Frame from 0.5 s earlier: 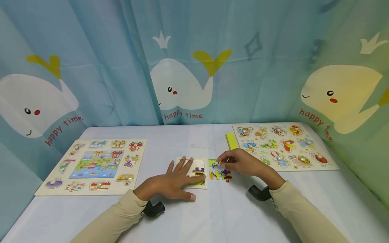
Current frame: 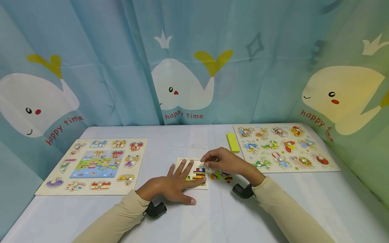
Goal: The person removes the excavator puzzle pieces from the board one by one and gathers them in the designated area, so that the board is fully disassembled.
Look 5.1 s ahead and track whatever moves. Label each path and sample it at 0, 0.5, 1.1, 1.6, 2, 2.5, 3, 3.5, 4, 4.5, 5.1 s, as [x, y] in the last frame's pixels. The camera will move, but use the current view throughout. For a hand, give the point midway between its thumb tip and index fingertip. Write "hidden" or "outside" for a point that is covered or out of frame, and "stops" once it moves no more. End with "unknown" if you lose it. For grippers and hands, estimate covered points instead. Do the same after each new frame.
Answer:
purple and red excavator track puzzle piece: [200, 172] [200, 172] [200, 172] [197, 171] [209, 165] [228, 168] [238, 175] stops
right hand: [212, 164] [205, 165] [203, 166] [205, 168] [218, 162] [236, 165] [245, 172] stops

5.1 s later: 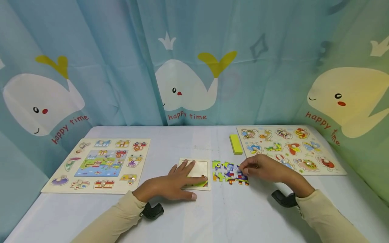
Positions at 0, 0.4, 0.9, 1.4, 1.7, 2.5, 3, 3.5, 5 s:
green puzzle corner piece with blue patch: hidden [184, 181] [184, 181] [184, 181] [184, 181] [183, 180] [186, 179] [201, 176] [220, 188]
left hand: [209, 188] [200, 194] unknown
right hand: [249, 172] [238, 167] [218, 165] [203, 171] [197, 173] [192, 172] [193, 174] [209, 170] [226, 185]

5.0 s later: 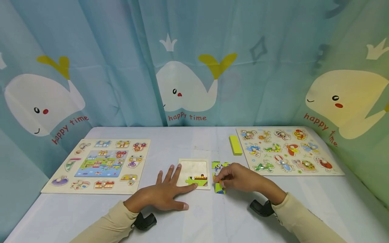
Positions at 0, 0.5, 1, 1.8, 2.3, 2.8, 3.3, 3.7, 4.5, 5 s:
green puzzle edge piece with tabs: [191, 181] [191, 181] [191, 181] [191, 181] [191, 181] [191, 177] [200, 166] [210, 164] [229, 183] [231, 187]
right hand: [226, 185] [226, 184] [224, 182] [202, 171] [198, 175] [199, 171] [205, 165] [217, 161] [236, 179] [237, 182]

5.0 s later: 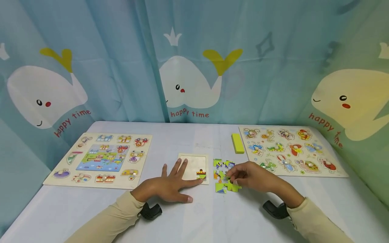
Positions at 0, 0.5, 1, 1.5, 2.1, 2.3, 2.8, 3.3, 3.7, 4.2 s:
green puzzle corner piece with red-orange stripe: [201, 175] [201, 175] [201, 175] [201, 175] [201, 175] [201, 175] [201, 176] [205, 171] [224, 174] [238, 186]
right hand: [238, 181] [237, 182] [236, 177] [221, 168] [206, 166] [205, 167] [207, 173] [211, 167] [231, 170] [244, 180]

